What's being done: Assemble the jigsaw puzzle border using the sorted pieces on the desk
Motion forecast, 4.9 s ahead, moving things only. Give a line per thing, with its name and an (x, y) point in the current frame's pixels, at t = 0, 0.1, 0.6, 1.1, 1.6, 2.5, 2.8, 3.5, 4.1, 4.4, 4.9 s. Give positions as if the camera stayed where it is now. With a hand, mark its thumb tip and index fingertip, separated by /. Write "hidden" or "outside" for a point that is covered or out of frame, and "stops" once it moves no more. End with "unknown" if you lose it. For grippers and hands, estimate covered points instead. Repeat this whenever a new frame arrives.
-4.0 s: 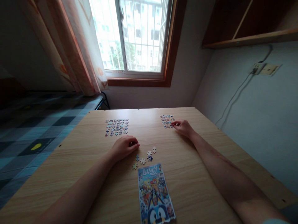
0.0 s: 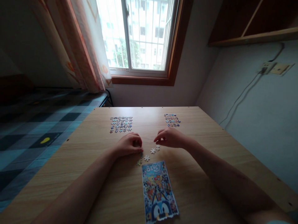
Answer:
light blue puzzle piece: (142, 153) (142, 153) (143, 146) (168, 135) (186, 130) (182, 125) stops
white-backed puzzle piece: (158, 148) (158, 148) (158, 148) (158, 148) (158, 148) (158, 148) (158, 148) (157, 147) (157, 134) (157, 131) (166, 130)
left hand: (143, 150)/(140, 148) (143, 151)/(139, 148) (142, 138)/(136, 144) (142, 139)/(136, 144) (143, 140)/(136, 144) (143, 140)/(137, 144) (143, 142)/(138, 145) (142, 156)/(144, 147) (142, 147)/(141, 144) (143, 143)/(140, 144) (144, 140)/(140, 144)
right hand: (158, 143)/(156, 143) (153, 152)/(150, 152) (147, 149)/(145, 148) (170, 136)/(170, 139) (188, 131)/(185, 130) (184, 125)/(182, 125) (182, 124)/(180, 123) (159, 150)/(156, 149) (157, 134)/(158, 135) (158, 133)/(156, 132) (167, 131)/(166, 131)

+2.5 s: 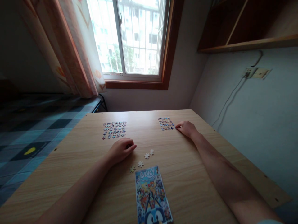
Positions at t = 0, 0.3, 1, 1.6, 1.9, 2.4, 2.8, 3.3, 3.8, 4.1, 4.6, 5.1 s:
white-backed puzzle piece: (152, 152) (152, 152) (151, 152) (151, 138) (151, 135) (160, 135) (165, 133) stops
left hand: (136, 146)/(130, 150) (137, 147)/(131, 151) (135, 163)/(138, 153) (135, 153)/(135, 149) (136, 149)/(134, 150) (137, 146)/(134, 150) (136, 149)/(133, 150) stops
right hand: (177, 128)/(176, 128) (175, 127)/(174, 127) (153, 155)/(150, 154) (151, 139)/(152, 140) (152, 138)/(150, 137) (161, 135)/(160, 135) (166, 134)/(165, 134) (165, 135)/(164, 136) (166, 135)/(165, 136) (167, 133)/(165, 131) (166, 133)/(165, 135) (167, 132)/(164, 132)

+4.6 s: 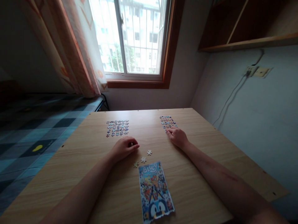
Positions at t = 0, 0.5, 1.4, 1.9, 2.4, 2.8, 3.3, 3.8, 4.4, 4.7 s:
white-backed puzzle piece: (149, 152) (149, 152) (155, 152) (179, 126) (176, 131) (176, 131) (175, 131) (173, 131) (170, 131) (169, 131)
left hand: (139, 146)/(136, 148) (139, 146)/(137, 148) (143, 151)/(140, 150) (142, 151)/(140, 151) (140, 151)/(139, 151) stops
right hand: (167, 131)/(166, 132) (168, 130)/(166, 130) (157, 152)/(156, 153) (178, 125)/(179, 128) (177, 130)/(179, 133) (176, 128)/(177, 131) (177, 132)/(175, 132) (175, 132)/(173, 132) (171, 133)/(169, 132) (172, 132)/(168, 131)

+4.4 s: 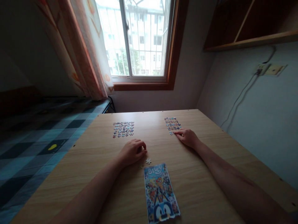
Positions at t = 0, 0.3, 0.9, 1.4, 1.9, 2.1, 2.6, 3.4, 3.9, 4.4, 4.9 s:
white-backed puzzle piece: (149, 161) (149, 161) (149, 161) (148, 162) (163, 147) (171, 138) (180, 132) (178, 132) stops
yellow-green puzzle piece: (142, 166) (142, 166) (142, 166) (142, 164) (144, 155) (145, 154) (144, 154) (145, 155) (145, 155) (145, 154) (146, 151)
left hand: (144, 152)/(144, 151) (145, 151)/(145, 151) (145, 152)/(145, 151) (143, 165)/(139, 159) (144, 155)/(142, 155) (143, 154)/(144, 153) (143, 154)/(144, 154) (144, 154)/(144, 154) (142, 157)/(146, 154) (143, 156)/(145, 154) (145, 153)/(146, 151)
right hand: (177, 134)/(174, 133) (177, 134)/(173, 132) (177, 135)/(172, 133) (156, 165)/(147, 163) (165, 148)/(165, 150) (173, 137)/(173, 139) (182, 133)/(180, 131) (178, 132)/(177, 132) (180, 132)/(177, 131) (180, 132)/(176, 131) (165, 146)/(161, 147)

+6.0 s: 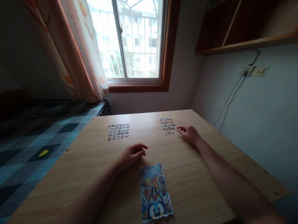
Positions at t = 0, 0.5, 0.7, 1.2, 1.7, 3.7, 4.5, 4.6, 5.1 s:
Bluey picture sheet: (156, 190) (156, 190) (156, 190) (156, 190) (156, 190) (152, 198) (157, 200) stops
left hand: (145, 152)/(147, 150) (144, 154)/(148, 152) (144, 153)/(148, 152) (145, 154)/(148, 152) (141, 147)/(143, 147) (143, 152)/(147, 151) (143, 160)/(147, 159) stops
right hand: (178, 131)/(177, 129) (179, 132)/(177, 130) (178, 132)/(176, 132) (178, 132)/(176, 131) (180, 129)/(178, 126) outside (171, 157)/(170, 158) (171, 158)/(170, 158) (166, 159)/(167, 162)

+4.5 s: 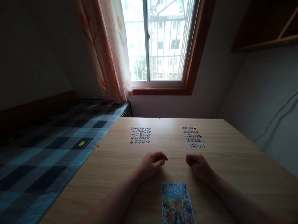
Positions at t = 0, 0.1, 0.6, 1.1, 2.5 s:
left hand: (163, 162)/(167, 162) (163, 162)/(167, 162) (163, 162)/(167, 162) (163, 163)/(167, 163) (142, 128)/(145, 126)
right hand: (193, 167)/(192, 167) (193, 167)/(192, 166) (188, 167)/(188, 170) (187, 165)/(183, 168) (187, 163)/(181, 165)

